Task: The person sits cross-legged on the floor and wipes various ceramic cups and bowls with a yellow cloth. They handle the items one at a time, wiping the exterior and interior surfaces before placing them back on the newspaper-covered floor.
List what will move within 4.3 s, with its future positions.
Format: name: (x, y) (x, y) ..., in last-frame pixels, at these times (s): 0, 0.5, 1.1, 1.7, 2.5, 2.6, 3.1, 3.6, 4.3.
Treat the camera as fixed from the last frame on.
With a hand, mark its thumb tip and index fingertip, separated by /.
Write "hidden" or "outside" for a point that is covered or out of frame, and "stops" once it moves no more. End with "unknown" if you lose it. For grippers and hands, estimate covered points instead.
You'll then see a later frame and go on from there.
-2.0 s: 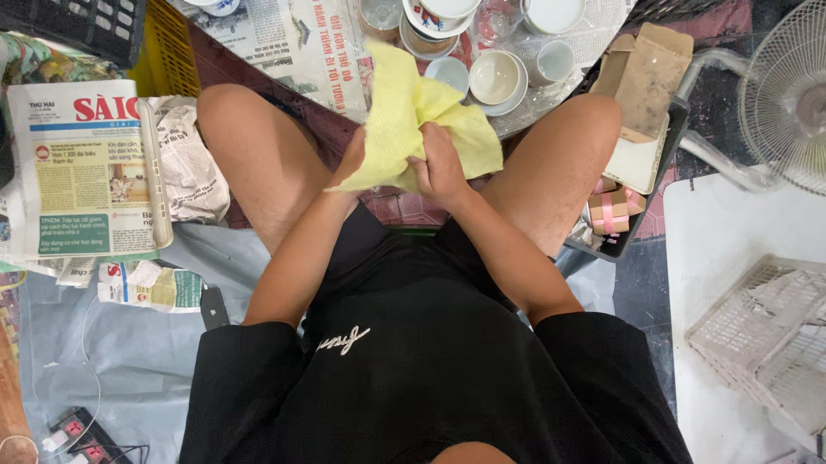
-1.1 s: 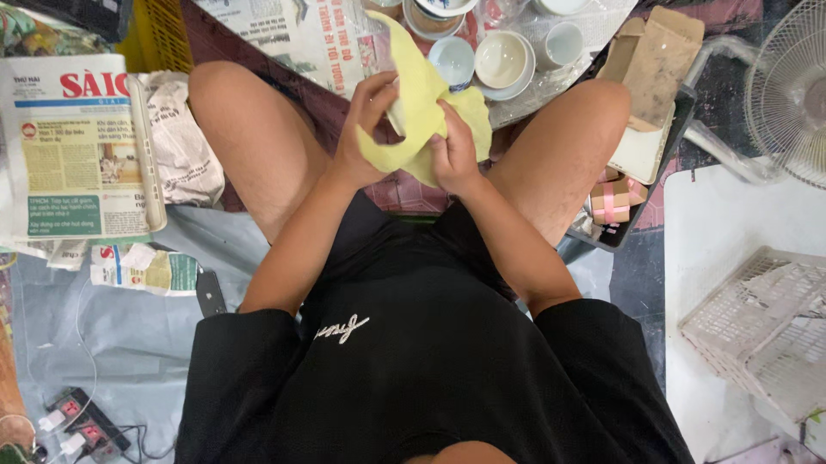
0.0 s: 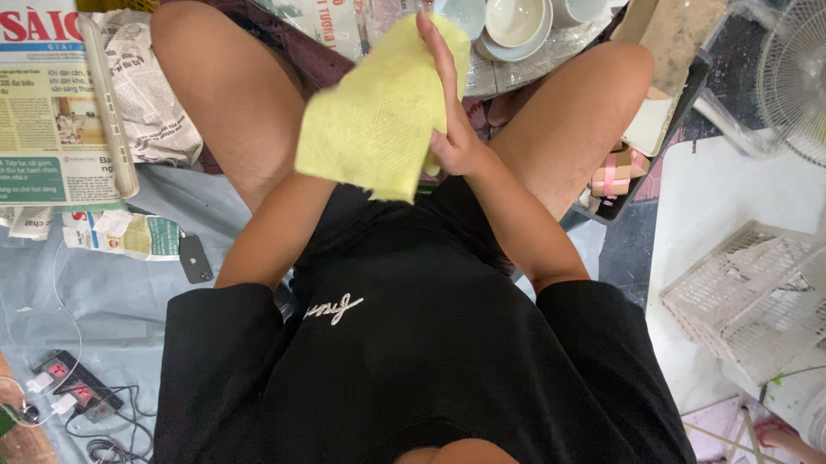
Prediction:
yellow cloth: (381, 113) (335, 126) (316, 119) (344, 116) (330, 128) (323, 123) (339, 120) (322, 96) (381, 80)
left hand: (380, 92)/(413, 56) (316, 64)/(358, 29) (301, 76)/(342, 44) (362, 67)/(404, 29) (308, 66)/(344, 34) (306, 69)/(347, 39) (342, 63)/(371, 35) (357, 70)/(376, 43) (291, 38)/outside
right hand: (428, 131)/(434, 31) (386, 178)/(375, 41) (378, 168)/(351, 52) (379, 152)/(367, 14) (364, 166)/(329, 57) (369, 165)/(336, 54) (384, 116)/(391, 28) (377, 121)/(369, 84) (439, 111)/(443, 101)

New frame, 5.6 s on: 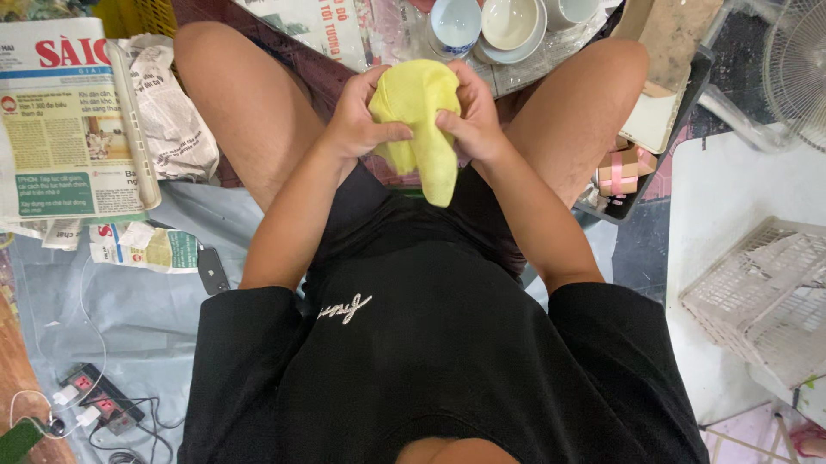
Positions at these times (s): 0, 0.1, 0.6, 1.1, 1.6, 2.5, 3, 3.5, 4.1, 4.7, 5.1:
yellow cloth: (417, 116) (407, 112) (407, 115) (435, 100) (401, 100) (414, 125) (390, 110) (407, 110) (410, 104) stops
left hand: (410, 132)/(412, 85) (401, 111)/(409, 77) (373, 117)/(401, 76) (429, 131)/(409, 88) (376, 138)/(385, 66) (417, 137)/(402, 111) (367, 109)/(387, 62) (420, 138)/(400, 72) (425, 132)/(401, 52) (424, 138)/(400, 35) (380, 78)/(398, 47)
right hand: (436, 116)/(431, 81) (431, 111)/(423, 80) (450, 101)/(423, 70) (488, 45)/(423, 34) (425, 87)/(417, 58) (475, 101)/(433, 40) (421, 114)/(412, 82) (428, 115)/(424, 80) (446, 95)/(419, 67) (430, 106)/(422, 68) (447, 97)/(432, 57)

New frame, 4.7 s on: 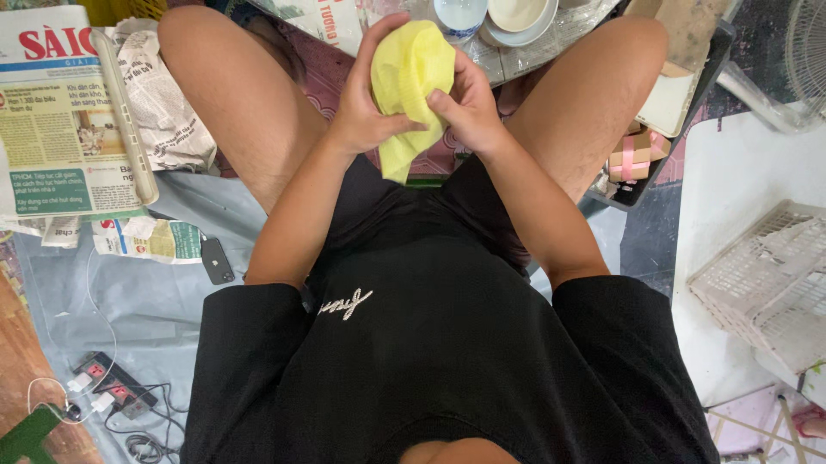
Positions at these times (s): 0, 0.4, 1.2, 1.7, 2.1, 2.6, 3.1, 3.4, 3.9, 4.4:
yellow cloth: (410, 88) (417, 87) (360, 84) (376, 100) (359, 79) (380, 90) (358, 70) (349, 73) (372, 87) (367, 93)
small white ceramic cup: hidden hidden (410, 67) (408, 94) (408, 81) (413, 92) (408, 77) (411, 70) (412, 77) (420, 70)
left hand: (427, 127)/(400, 16) (380, 63)/(398, 28) (389, 69)/(405, 34) (401, 77)/(412, 33) (393, 75)/(406, 33) (410, 87)/(420, 34) (391, 68)/(397, 18) (391, 70)/(398, 14) (411, 77)/(412, 16) (403, 88)/(405, 21)
right hand: (433, 92)/(424, 50) (451, 83)/(434, 39) (450, 79)/(433, 42) (433, 106)/(419, 62) (448, 78)/(422, 64) (429, 107)/(420, 54) (452, 59)/(421, 56) (456, 74)/(433, 40) (439, 78)/(413, 60) (460, 68)/(434, 38)

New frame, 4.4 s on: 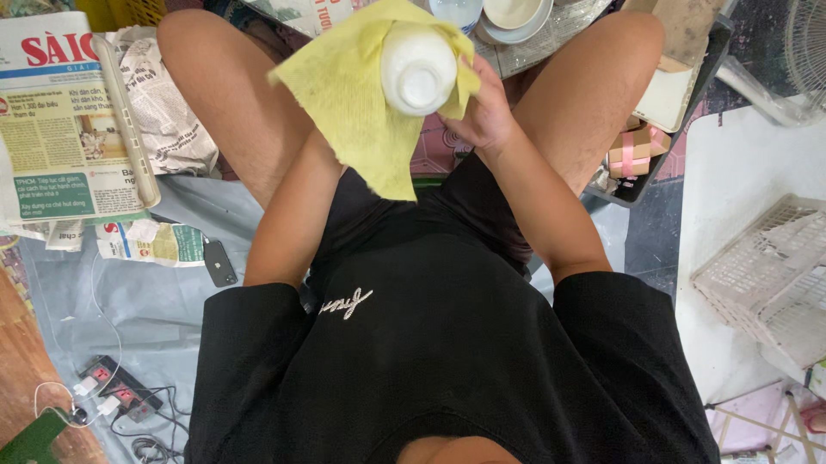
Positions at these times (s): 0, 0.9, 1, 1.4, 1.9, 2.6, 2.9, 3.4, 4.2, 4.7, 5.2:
yellow cloth: (365, 93) (408, 100) (396, 95) (383, 81) (352, 68) (351, 80) (336, 74) (359, 71) (380, 83) (371, 79) (352, 73)
left hand: (401, 88)/(402, 21) (434, 99)/(403, 20) (422, 82)/(407, 24) (393, 62)/(401, 28) (387, 57)/(374, 1) (385, 48)/outside (376, 39)/outside (386, 60)/(365, 9) (412, 86)/(397, 25) (382, 64)/(389, 9) (335, 52)/(371, 11)
right hand: (458, 66)/(431, 37) (400, 119)/(414, 99) (400, 118)/(406, 100) (390, 122)/(399, 95) (418, 102)/(399, 70) (405, 103)/(410, 93) (396, 108)/(399, 99) (410, 126)/(416, 93) (394, 120)/(410, 101) (397, 120)/(403, 101) (393, 108)/(391, 89)

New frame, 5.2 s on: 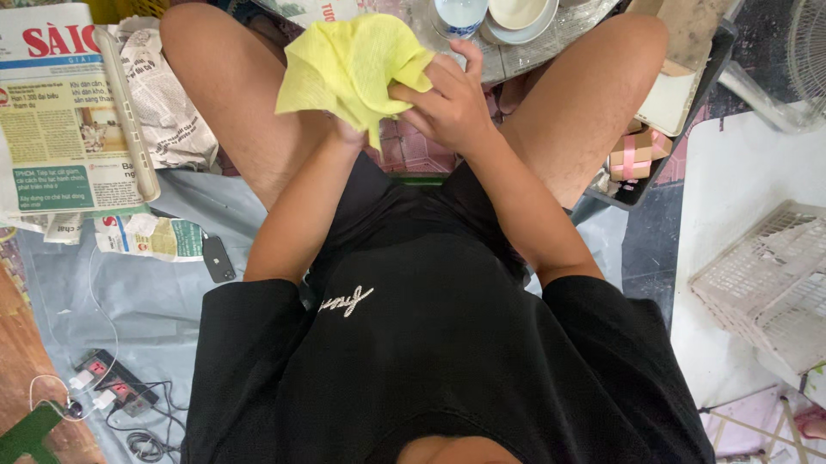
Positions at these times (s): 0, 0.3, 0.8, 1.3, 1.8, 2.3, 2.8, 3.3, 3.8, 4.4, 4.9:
yellow cloth: (355, 71) (359, 67) (371, 71) (390, 59) (358, 61) (342, 73) (399, 109) (416, 115) (420, 115) (336, 83) (348, 95)
small white ceramic cup: hidden hidden (385, 91) (429, 68) (399, 57) (416, 59) (420, 66) (425, 93) (414, 82) (401, 69) (412, 80)
left hand: (338, 49)/(375, 8) (341, 42)/(389, 12) (365, 47)/(387, 21) (397, 63)/(402, 40) (369, 48)/(382, 31) (379, 43)/(396, 20) (433, 83)/(409, 27) (444, 111)/(428, 63) (439, 115)/(419, 49) (399, 62)/(395, 23) (400, 55)/(381, 13)
right hand: (395, 107)/(394, 87) (403, 100)/(395, 75) (417, 108)/(414, 96) (459, 49)/(442, 40) (462, 68)/(480, 22) (422, 86)/(435, 17) (433, 82)/(428, 34) (442, 67)/(418, 30) (446, 74)/(420, 49) (393, 123)/(416, 59) (414, 123)/(433, 40)

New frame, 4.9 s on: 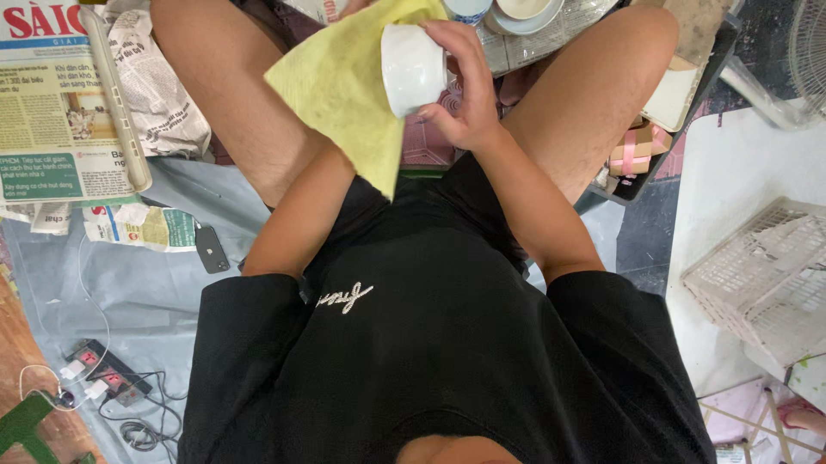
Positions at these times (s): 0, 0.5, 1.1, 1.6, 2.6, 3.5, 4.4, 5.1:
yellow cloth: (346, 84) (324, 81) (394, 85) (400, 114) (396, 88) (389, 84) (376, 64) (396, 68)
small white ceramic cup: (413, 70) (409, 61) (419, 65) hidden hidden hidden (382, 70) (414, 84)
left hand: (400, 44)/outside (391, 50)/(400, 13) (420, 115)/(425, 51) (416, 137)/(428, 50) (402, 117)/(405, 24) (397, 53)/(415, 22) (392, 60)/(393, 20) (410, 55)/(414, 24)
right hand: (415, 115)/(435, 29) (404, 106)/(428, 27) (432, 99)/(441, 25) (413, 126)/(420, 83) (440, 78)/(443, 64) (431, 92)/(445, 22) (437, 68)/(418, 38) (438, 38)/(419, 32)

